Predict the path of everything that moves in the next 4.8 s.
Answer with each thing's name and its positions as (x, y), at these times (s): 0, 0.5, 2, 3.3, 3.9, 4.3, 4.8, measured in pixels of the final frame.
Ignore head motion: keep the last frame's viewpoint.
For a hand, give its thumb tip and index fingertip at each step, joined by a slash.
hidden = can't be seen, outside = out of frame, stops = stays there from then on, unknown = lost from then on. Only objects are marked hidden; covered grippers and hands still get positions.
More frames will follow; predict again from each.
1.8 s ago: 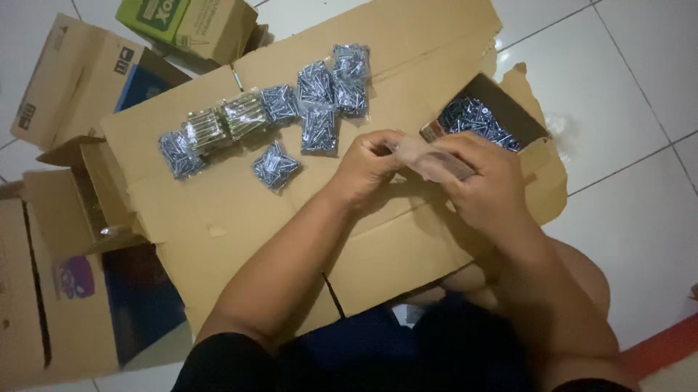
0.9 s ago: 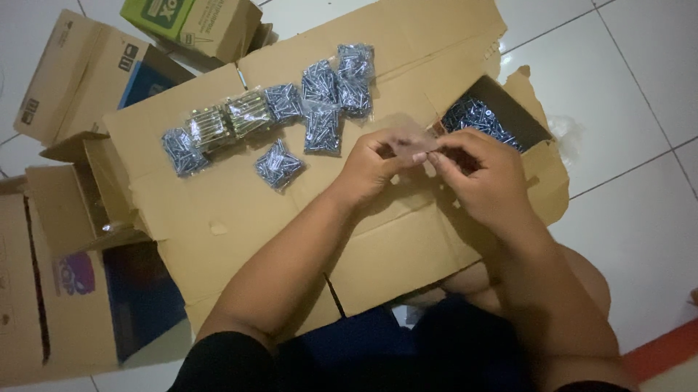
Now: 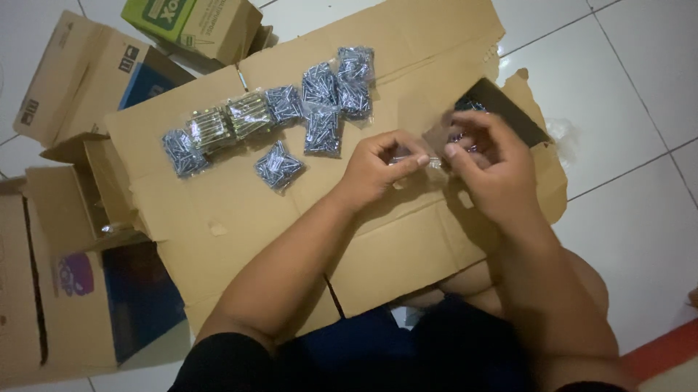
small clear plastic bag: (423, 144) (444, 152) (435, 124) (449, 135) (435, 126) (430, 125) (425, 120)
left hand: (429, 163)/(423, 154) (435, 174)/(428, 171) (405, 130)/(415, 125) (409, 134)/(423, 138) (401, 126)/(413, 124) (399, 128)/(416, 129) (394, 123)/(411, 121)
right hand: (450, 149)/(457, 119) (463, 156)/(473, 157) (458, 150)/(459, 135) (497, 137)/(497, 132) (460, 142)/(462, 132) (465, 146)/(458, 150) (462, 142)/(458, 146)

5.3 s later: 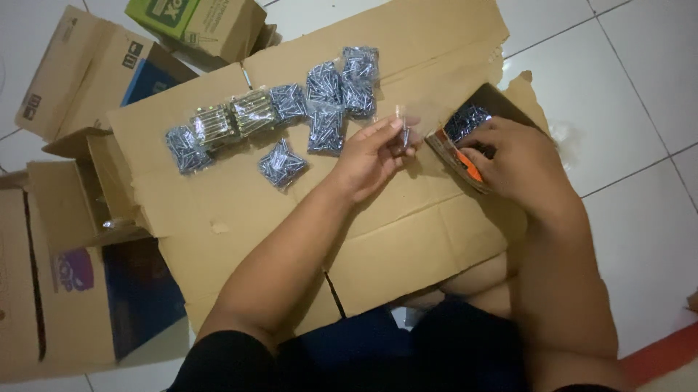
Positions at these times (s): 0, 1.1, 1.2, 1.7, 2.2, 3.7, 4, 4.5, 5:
small clear plastic bag: (428, 118) (452, 128) (456, 132) (451, 133) (443, 124) (455, 130) (457, 137) (450, 136) (433, 156)
small silver screw: hidden hidden hidden hidden hidden (520, 117) (493, 123) hidden hidden
left hand: (398, 122)/(415, 121) (411, 131)/(424, 131) (414, 133)/(421, 142) (412, 133)/(425, 135) (412, 140)/(421, 128) (418, 139)/(426, 123) (422, 144)/(431, 127) (417, 144)/(423, 124) (427, 147)/(425, 135)
right hand: (468, 148)/(459, 150) (526, 122)/(522, 118) (522, 125)/(521, 123) (524, 120)/(525, 117) (467, 146)/(470, 136) (538, 124)/(535, 115) (493, 140)/(502, 130) (523, 125)/(519, 115) (468, 139)/(467, 125)

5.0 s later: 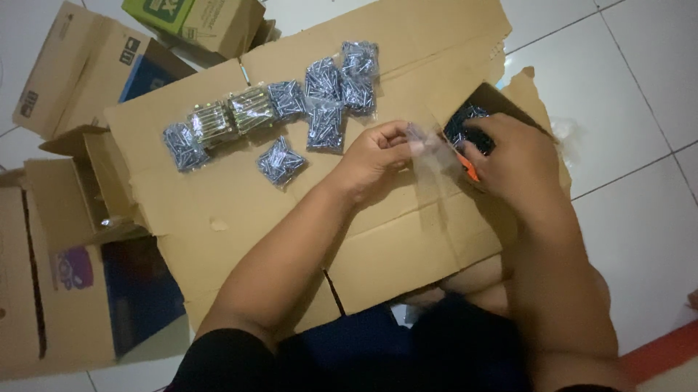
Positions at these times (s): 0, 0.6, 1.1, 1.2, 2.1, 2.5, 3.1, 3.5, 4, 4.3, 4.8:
small clear plastic bag: (432, 155) (436, 134) (432, 135) (440, 134) (431, 152) (422, 150) (418, 125) (394, 137) (437, 131) (441, 129) (446, 146)
left hand: (426, 146)/(424, 133) (421, 136)/(424, 126) (414, 134)/(423, 128) (416, 134)/(427, 127) (409, 145)/(421, 133) (407, 144)/(410, 137) (408, 129)/(414, 118) (402, 130)/(413, 113) (409, 143)/(411, 127) (406, 135)/(411, 125) (408, 142)/(415, 141)
right hand: (467, 137)/(466, 123) (461, 148)/(460, 139) (466, 150)/(458, 138) (470, 156)/(472, 126) (451, 134)/(471, 127) (455, 131)/(471, 130) (450, 136)/(458, 119) (466, 157)/(458, 145) (464, 151)/(459, 146) (483, 143)/(481, 133) (489, 151)/(487, 141)

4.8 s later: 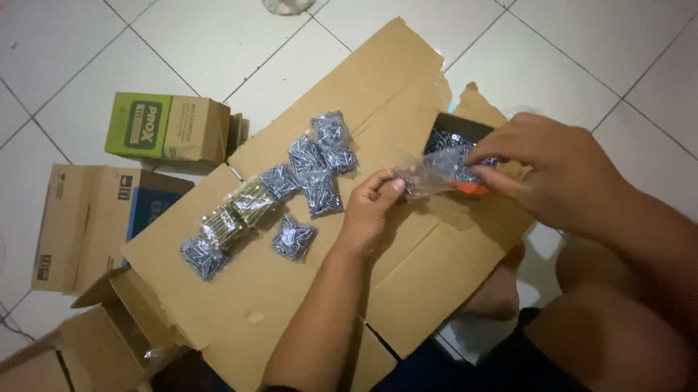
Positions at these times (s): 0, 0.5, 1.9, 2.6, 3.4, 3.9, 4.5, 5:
right hand: (474, 172)/(469, 165) (481, 169)/(472, 166) (458, 188)/(448, 173) (465, 187)/(461, 176) (462, 155)/(466, 156) (468, 176)/(456, 164) (475, 141)/(474, 139) (473, 170)/(465, 161)

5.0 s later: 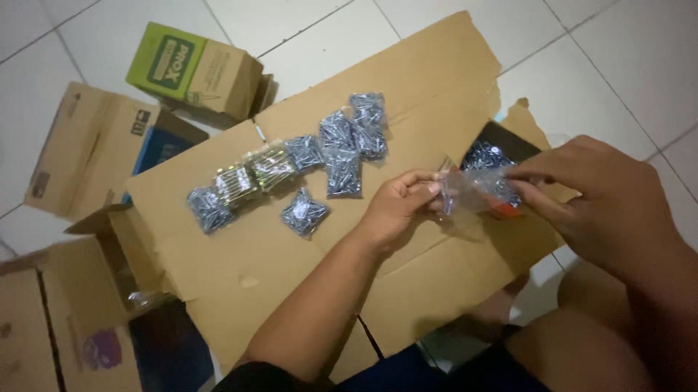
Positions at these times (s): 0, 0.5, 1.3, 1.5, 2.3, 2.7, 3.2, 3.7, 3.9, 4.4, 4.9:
small clear plastic bag: (473, 191) (466, 196) (468, 183) (463, 178) (432, 172) (437, 173) (465, 181) (483, 175) (482, 176) (468, 181) (467, 178)
left hand: (437, 186)/(441, 181) (439, 191)/(447, 184) (435, 184)/(441, 174) (428, 180)/(432, 169) (417, 175)/(415, 158) (419, 176)/(419, 159) (430, 182)/(432, 165) (433, 183)/(440, 164) (434, 184)/(440, 169) (437, 191)/(440, 172) (435, 190)/(440, 172)
right hand: (514, 188)/(508, 178) (509, 185)/(495, 182) (523, 165)/(517, 156) (508, 162)/(509, 156) (495, 170)/(502, 170) (520, 161)/(512, 149) (489, 192)/(483, 183) (517, 169)/(514, 162) (524, 168)/(518, 152) (493, 193)/(489, 182) (504, 193)/(499, 175)

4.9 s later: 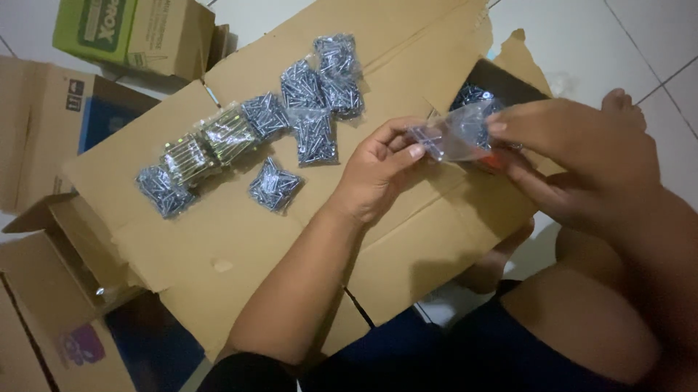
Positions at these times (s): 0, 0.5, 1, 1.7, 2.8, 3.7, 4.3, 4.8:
small clear plastic bag: (456, 133) (441, 141) (449, 133) (450, 136) (440, 147) (431, 143) (421, 144) (423, 152)
left hand: (420, 149)/(425, 128) (410, 142)/(420, 128) (411, 142)/(413, 133) (408, 140)/(416, 141) (402, 125)/(440, 130) (405, 130)/(423, 129) (401, 127)/(429, 129) (402, 128)/(429, 139)
right hand: (500, 148)/(494, 127) (484, 163)/(472, 140) (487, 151)/(484, 135) (492, 154)/(479, 134) (472, 180)/(440, 160) (452, 174)/(437, 138) (477, 134)/(485, 122) (475, 132)/(481, 126)

